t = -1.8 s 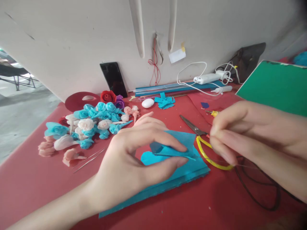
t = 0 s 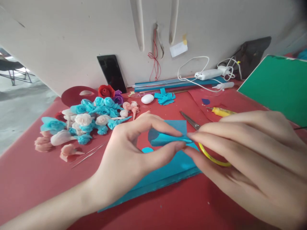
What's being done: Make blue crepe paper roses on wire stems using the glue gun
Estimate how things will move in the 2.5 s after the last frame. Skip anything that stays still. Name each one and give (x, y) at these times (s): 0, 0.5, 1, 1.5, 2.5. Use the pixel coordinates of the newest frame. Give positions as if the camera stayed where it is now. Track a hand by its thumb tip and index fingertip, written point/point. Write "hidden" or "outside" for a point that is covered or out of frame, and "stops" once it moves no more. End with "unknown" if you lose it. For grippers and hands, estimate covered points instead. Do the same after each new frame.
blue crepe paper rose on thin wire: (167, 135) (168, 137) (166, 135) (157, 122) (137, 104)
left hand: (182, 143)/(182, 138) (182, 145)/(182, 142) (182, 142)/(178, 139) (168, 128)/(167, 125) (146, 104)/(143, 105)
right hand: (191, 142)/(193, 140) (199, 152)/(191, 148) (210, 134)/(204, 137) (208, 124)/(208, 131) (187, 108)/(190, 112)

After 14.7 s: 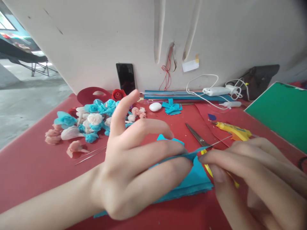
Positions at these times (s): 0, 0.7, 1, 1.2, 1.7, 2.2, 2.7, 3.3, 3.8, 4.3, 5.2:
blue crepe paper rose on thin wire: (185, 156) (187, 156) (178, 154) (180, 150) (178, 145) (177, 141) (176, 141) (184, 127) (179, 130) (182, 135) (178, 132)
left hand: (182, 151)/(186, 165) (179, 153)/(188, 168) (192, 156)/(186, 159) (190, 162)/(186, 158) (189, 158)/(185, 149) (186, 151)/(184, 115) (185, 152)/(193, 143) (184, 139)/(194, 141) (192, 148)/(196, 167) (195, 155)/(210, 161) (193, 150)/(194, 157)
right hand: (219, 163)/(205, 164) (222, 157)/(207, 154) unknown

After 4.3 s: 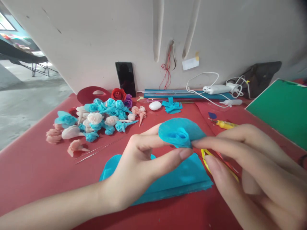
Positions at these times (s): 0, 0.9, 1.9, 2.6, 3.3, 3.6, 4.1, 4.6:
blue crepe paper rose on thin wire: (180, 133) (177, 130) (174, 143) (171, 145) (175, 147) (176, 149) (174, 151) (173, 148)
left hand: (194, 152)/(208, 158) (191, 147)/(193, 154) (198, 170)/(188, 167) (190, 163)/(197, 157) (193, 159)/(194, 147) (192, 161)/(193, 149) (193, 160)/(193, 151) (189, 158)/(190, 150)
right hand: (212, 159)/(198, 146) (193, 151)/(192, 144) (187, 162)/(183, 173) (200, 158)/(204, 181) (206, 148)/(196, 149) (206, 152)/(198, 154) (201, 153)/(197, 154) (204, 158)/(201, 160)

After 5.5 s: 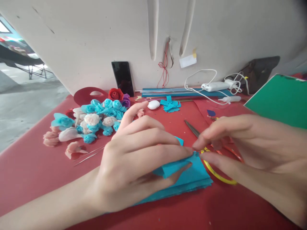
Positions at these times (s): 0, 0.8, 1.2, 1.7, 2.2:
blue crepe paper rose on thin wire: (174, 165) (176, 175) (176, 170) (174, 166) (174, 167)
left hand: (185, 159)/(190, 156) (178, 158)/(189, 162) (183, 156)/(192, 160) (182, 158)/(190, 158) (184, 158)/(190, 157)

